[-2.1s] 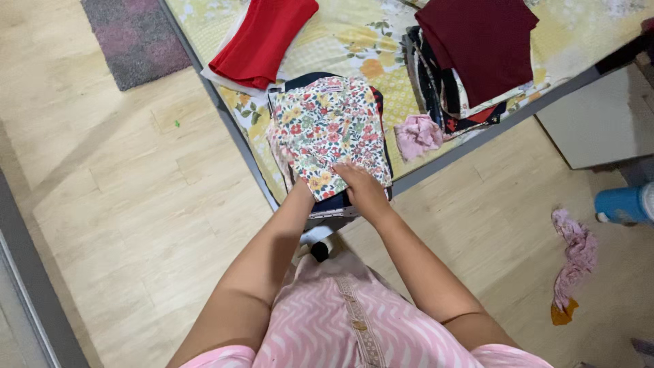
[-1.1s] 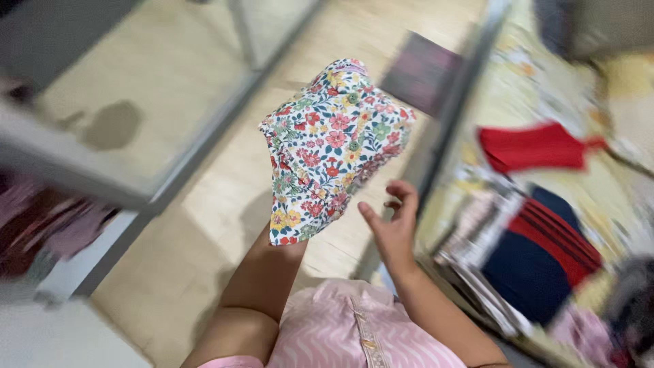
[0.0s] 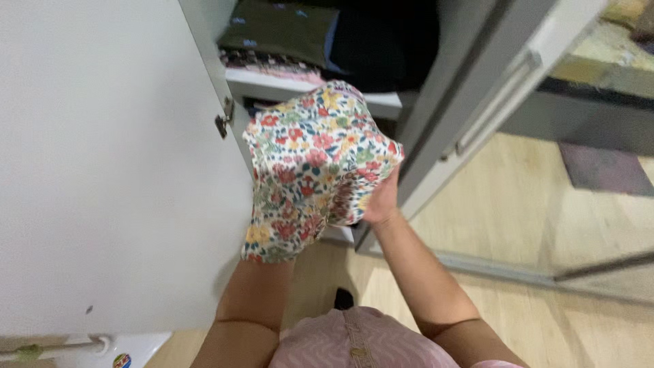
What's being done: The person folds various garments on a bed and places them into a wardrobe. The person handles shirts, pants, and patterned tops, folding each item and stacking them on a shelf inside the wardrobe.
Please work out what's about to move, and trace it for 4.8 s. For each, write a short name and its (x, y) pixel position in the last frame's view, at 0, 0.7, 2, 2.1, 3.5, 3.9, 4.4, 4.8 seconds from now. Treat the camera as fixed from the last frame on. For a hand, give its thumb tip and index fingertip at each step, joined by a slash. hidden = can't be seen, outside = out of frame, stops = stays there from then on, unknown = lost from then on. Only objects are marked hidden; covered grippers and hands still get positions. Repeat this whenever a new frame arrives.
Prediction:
floral print top: (317, 169) (280, 15) (250, 40) (245, 39) hidden hidden hidden hidden
left hand: (265, 157)/(291, 137) (229, 31)/(249, 13) (190, 81)/(202, 75) (194, 88)/(203, 84) outside outside outside unknown
right hand: (394, 156)/(348, 146) (310, 8)/outside (293, 57)/(307, 15) (294, 54)/(296, 20) outside outside unknown

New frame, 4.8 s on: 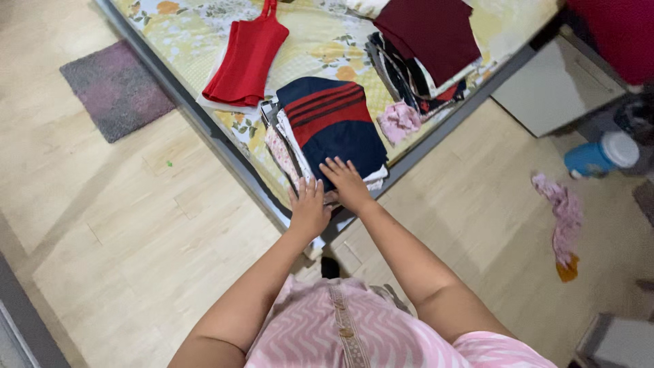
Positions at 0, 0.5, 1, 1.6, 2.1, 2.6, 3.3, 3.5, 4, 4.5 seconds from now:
navy and red shorts with white garment: (332, 128) (317, 112) (319, 106) (319, 107) (321, 104) (320, 125) (314, 133) (289, 159) outside outside
left hand: (328, 209)/(318, 181) (314, 194)/(310, 189) (314, 183)/(318, 186) (312, 176)/(314, 174) (298, 195)/(293, 191) (298, 181)/(304, 180) (293, 141)/(297, 129) (266, 144)/(277, 129) outside outside
right hand: (332, 194)/(323, 166) (341, 119)/(336, 122) (346, 116)/(340, 117) (351, 105)/(349, 104) (346, 93)/(345, 92) (320, 186)/(310, 156) (321, 160)/(301, 138) (302, 212)/(267, 194) outside outside

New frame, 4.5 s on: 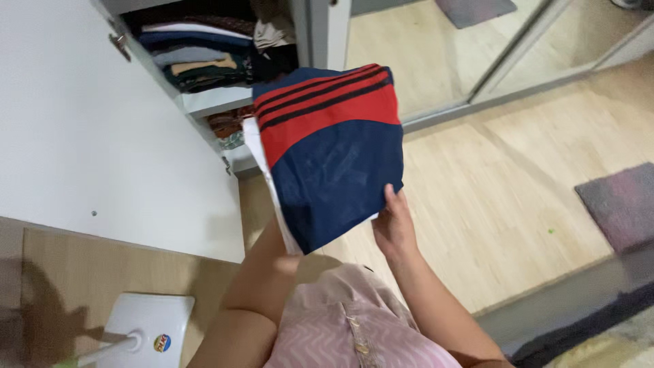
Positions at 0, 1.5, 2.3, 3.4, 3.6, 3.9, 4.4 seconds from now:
navy and red shorts with white garment: (329, 153) outside outside outside hidden hidden hidden
left hand: (311, 139)/(334, 130) outside outside (295, 50)/(300, 17) (334, 95)/(352, 68) (385, 189)/(420, 177) outside
right hand: (392, 191)/(382, 177) outside outside (268, 65)/(290, 19) (302, 101)/(333, 66) (354, 174)/(403, 163) (475, 365)/outside

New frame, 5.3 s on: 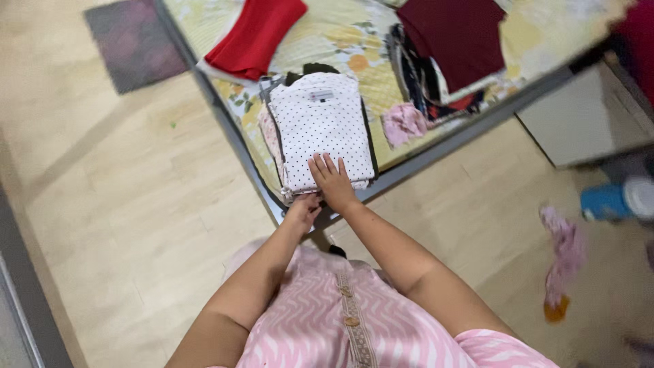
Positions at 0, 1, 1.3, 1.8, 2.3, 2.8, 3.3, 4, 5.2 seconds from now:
white polka dot shirt: (322, 131) (321, 131) (313, 120) (309, 156) (205, 196) outside outside hidden hidden
left hand: (316, 205)/(315, 187) (302, 186)/(299, 177) (290, 176)/(290, 164) (297, 138)/(309, 126) (139, 210)/(147, 183) outside outside unknown
right hand: (321, 187)/(311, 160) (316, 185)/(311, 151) (318, 145)/(314, 130) (320, 179)/(299, 159) (302, 298)/(295, 293) outside outside unknown

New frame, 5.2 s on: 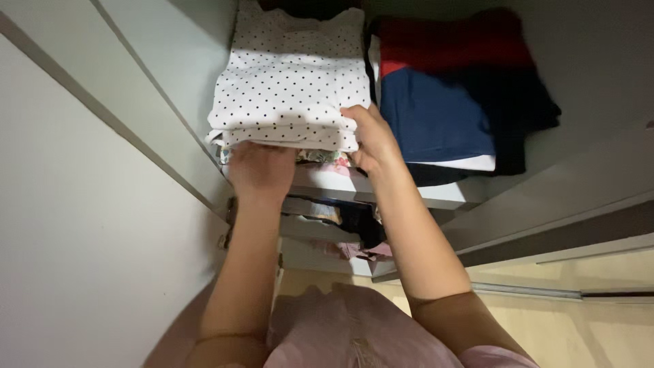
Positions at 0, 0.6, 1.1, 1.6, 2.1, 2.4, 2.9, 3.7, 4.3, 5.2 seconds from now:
white polka dot shirt: (291, 82) (288, 98) (313, 103) stops
left hand: (240, 134)/(259, 114) (254, 175)/(217, 153) (315, 72)/(301, 57) (353, 187)/(328, 147) outside/(577, 350) outside outside unknown
right hand: (346, 114)/(343, 98) (341, 134)/(369, 96) (308, 164)/(329, 114) (357, 223)/(391, 178) (513, 349)/(580, 341) outside outside unknown

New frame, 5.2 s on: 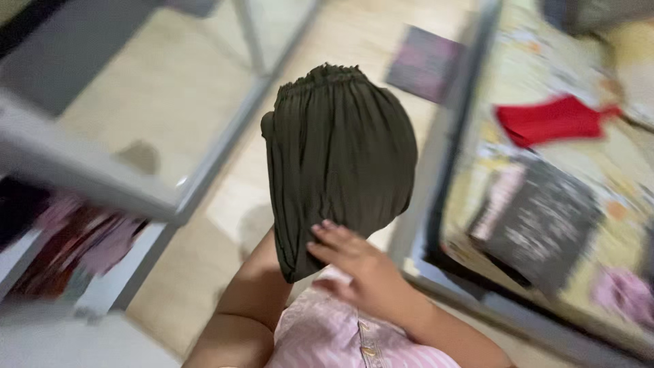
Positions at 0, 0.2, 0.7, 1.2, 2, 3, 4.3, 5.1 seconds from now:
olive green pleated garment: (337, 164) (252, 174) (83, 255) outside outside outside hidden hidden
left hand: (322, 144)/(336, 137) (185, 160)/(200, 147) outside outside outside outside (225, 255)/(242, 217) (408, 297)/(448, 278)
right hand: (324, 276)/(318, 236) (240, 237)/(263, 180) (73, 281)/(62, 260) outside outside outside (162, 233)/(217, 213) (438, 289)/(473, 287)

